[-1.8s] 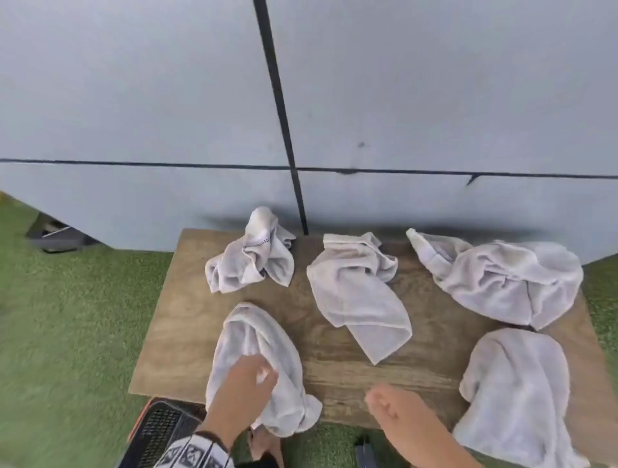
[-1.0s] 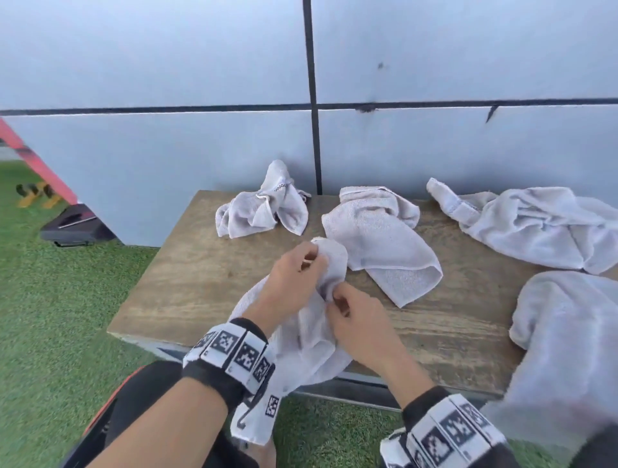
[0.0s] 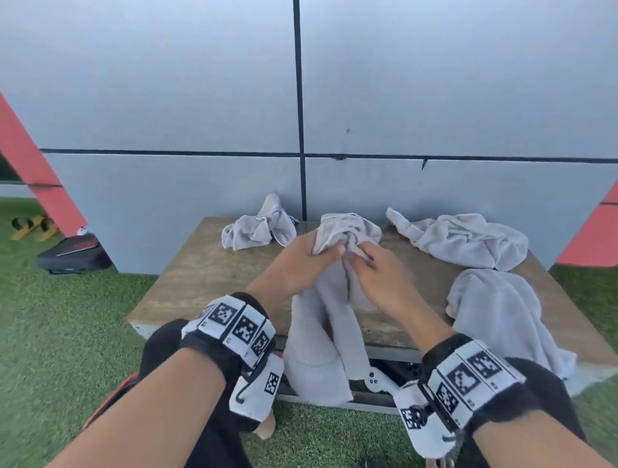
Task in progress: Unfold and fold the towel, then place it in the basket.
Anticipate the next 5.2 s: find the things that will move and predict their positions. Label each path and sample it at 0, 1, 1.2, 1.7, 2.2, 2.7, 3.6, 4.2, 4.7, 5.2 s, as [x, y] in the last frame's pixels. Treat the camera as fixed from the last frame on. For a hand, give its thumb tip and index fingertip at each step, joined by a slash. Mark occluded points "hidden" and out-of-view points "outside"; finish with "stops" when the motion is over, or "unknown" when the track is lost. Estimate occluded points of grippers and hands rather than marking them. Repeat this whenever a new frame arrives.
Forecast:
light grey towel with checkered stripe: [326, 314] [358, 262] [366, 253] [377, 263] [366, 250] [362, 231] [339, 264] [337, 301] [334, 284] [350, 223]
left hand: [342, 246]/[348, 246] [350, 220]/[353, 214] [325, 203]/[323, 214] [350, 205]/[333, 218] [378, 202]/[360, 211] [343, 189]/[334, 200] [280, 219]/[269, 231] [315, 297]/[307, 301] [328, 279]/[309, 280] [282, 201]/[290, 213]
right hand: [351, 252]/[355, 267] [381, 218]/[387, 225] [394, 214]/[401, 219] [397, 200]/[405, 219] [396, 178]/[396, 183] [396, 181]/[392, 192] [418, 237]/[422, 242] [372, 311]/[367, 311] [358, 294]/[350, 291] [429, 219]/[426, 217]

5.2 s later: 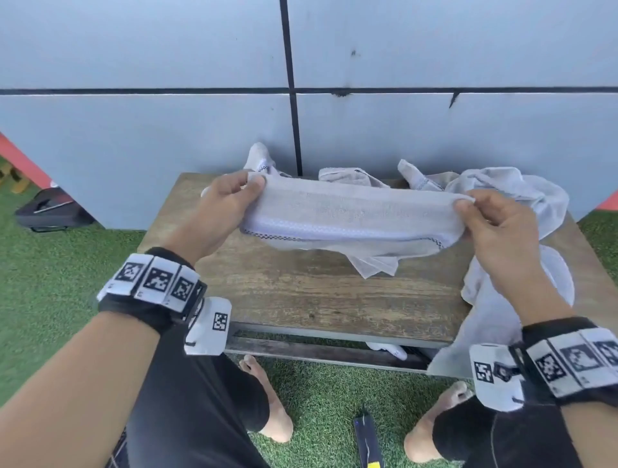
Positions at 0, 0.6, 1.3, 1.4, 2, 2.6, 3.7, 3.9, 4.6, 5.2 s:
light grey towel with checkered stripe: [352, 214] [335, 266] [332, 299] [334, 295] [345, 87] [343, 62] [350, 71] [343, 83] [357, 95] [373, 89]
left hand: [261, 178]/[274, 191] [317, 276]/[313, 284] [333, 278]/[317, 283] [338, 263]/[324, 265] [311, 14]/[305, 33] outside/[266, 11] outside/[288, 18] [291, 19]/[288, 29] [282, 38]/[277, 55] outside/[257, 26]
right hand: [460, 200]/[456, 199] [354, 293]/[360, 299] [345, 296]/[347, 299] [348, 282]/[350, 285] [408, 29]/[410, 35] outside [467, 20]/[465, 19] [457, 26]/[457, 28] [466, 43]/[463, 48] [530, 9]/[531, 11]

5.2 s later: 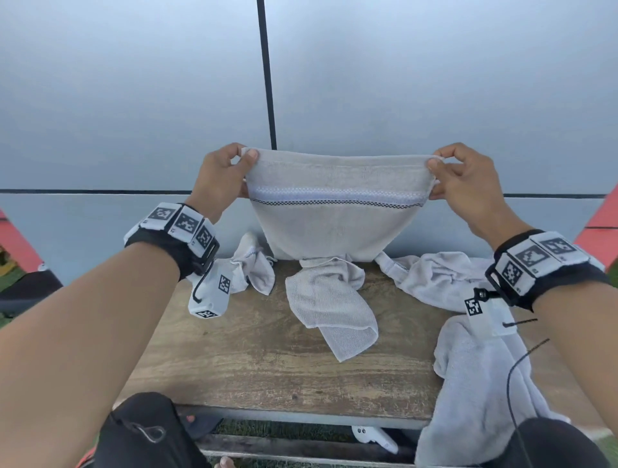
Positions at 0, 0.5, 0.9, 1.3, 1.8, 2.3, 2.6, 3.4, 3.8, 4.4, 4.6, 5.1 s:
light grey towel with checkered stripe: [336, 203] [340, 231] [324, 323] [324, 289] [325, 307] [322, 297] [324, 274] [323, 327] [305, 360] [304, 360] [305, 359] [319, 357]
left hand: [256, 150]/[255, 164] [249, 174]/[249, 190] [261, 306]/[257, 317] [270, 234]/[266, 243] [288, 254]/[288, 258] [287, 241]/[286, 244] [276, 227]/[273, 231] [255, 298]/[248, 302] [349, 357]/[346, 347] [362, 350]/[355, 348] [364, 343]/[358, 345] [360, 346]/[353, 348]
right hand: [430, 160]/[430, 162] [442, 167]/[442, 174] [394, 309]/[396, 315] [382, 242]/[388, 252] [359, 256]/[361, 260] [356, 252]/[359, 255] [374, 230]/[373, 232] [390, 300]/[394, 301] [348, 345]/[351, 346] [358, 331]/[359, 334] [362, 332]/[359, 336] [390, 317]/[383, 313]

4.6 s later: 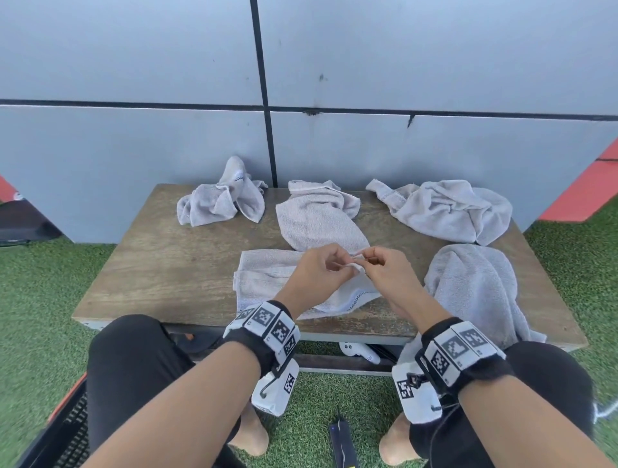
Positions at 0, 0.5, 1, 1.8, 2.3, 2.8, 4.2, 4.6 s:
light grey towel with checkered stripe: [295, 283] [310, 280] [311, 283] [313, 284] [315, 283] [322, 264] [316, 252] [304, 191]
left hand: [356, 267]/[350, 269] [351, 270]/[344, 272] [347, 249]/[340, 253] [346, 247]/[340, 256] [349, 248]/[339, 260] [288, 260]/[262, 272] [229, 225]/[225, 215] [198, 119]/[195, 125]
right hand: [354, 258]/[351, 261] [384, 243]/[378, 238] [360, 250]/[351, 253] [353, 246]/[351, 252] [351, 239]/[350, 247] [388, 212]/[386, 219] [413, 199]/[411, 206] [424, 108]/[423, 120]

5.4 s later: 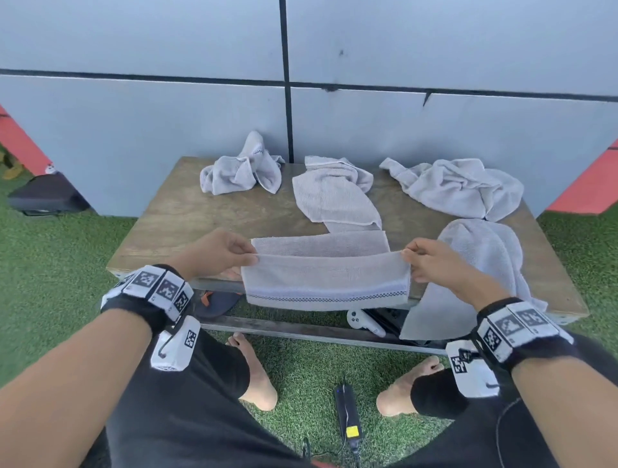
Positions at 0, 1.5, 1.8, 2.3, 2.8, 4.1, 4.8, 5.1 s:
light grey towel with checkered stripe: [326, 273] [322, 265] [323, 264] [325, 266] [325, 185] [322, 256] stops
left hand: [259, 259]/[260, 260] [265, 242]/[256, 240] [267, 243]/[255, 242] [265, 247]/[261, 245] [256, 181]/[252, 166] [265, 270]/[249, 280] [268, 257]/[257, 245] [318, 252]/[315, 232]
right hand: [402, 251]/[402, 261] [378, 231]/[383, 235] [380, 231]/[381, 235] [373, 238]/[379, 237] [400, 180]/[398, 172] [393, 274]/[403, 285] [383, 261]/[388, 252] [323, 256]/[325, 234]

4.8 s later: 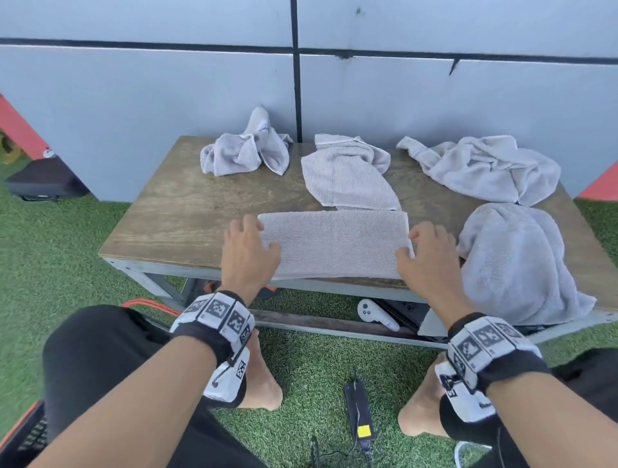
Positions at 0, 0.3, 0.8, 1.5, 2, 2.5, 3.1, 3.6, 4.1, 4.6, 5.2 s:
light grey towel with checkered stripe: [334, 244] [332, 244] [332, 244] [332, 244] [323, 219] [313, 228] [329, 212] [319, 234] [329, 247] [336, 246] [334, 246]
left hand: [274, 244]/[262, 229] [330, 239]/[326, 216] [318, 232]/[314, 208] [297, 229]/[292, 207] [292, 231]/[274, 211] [273, 247]/[259, 250] [278, 224]/[294, 212] [295, 230]/[284, 242] [308, 214]/[304, 224] [308, 206]/[302, 219] [310, 201]/[299, 210]
right hand: [404, 248]/[411, 238] [336, 243]/[338, 219] [342, 235]/[352, 208] [382, 239]/[415, 234] [363, 186]/[370, 182] [308, 251]/[307, 230] [317, 252]/[316, 259] [336, 230]/[336, 243] [353, 234]/[353, 251] [363, 229]/[370, 247] [359, 226]/[374, 232]

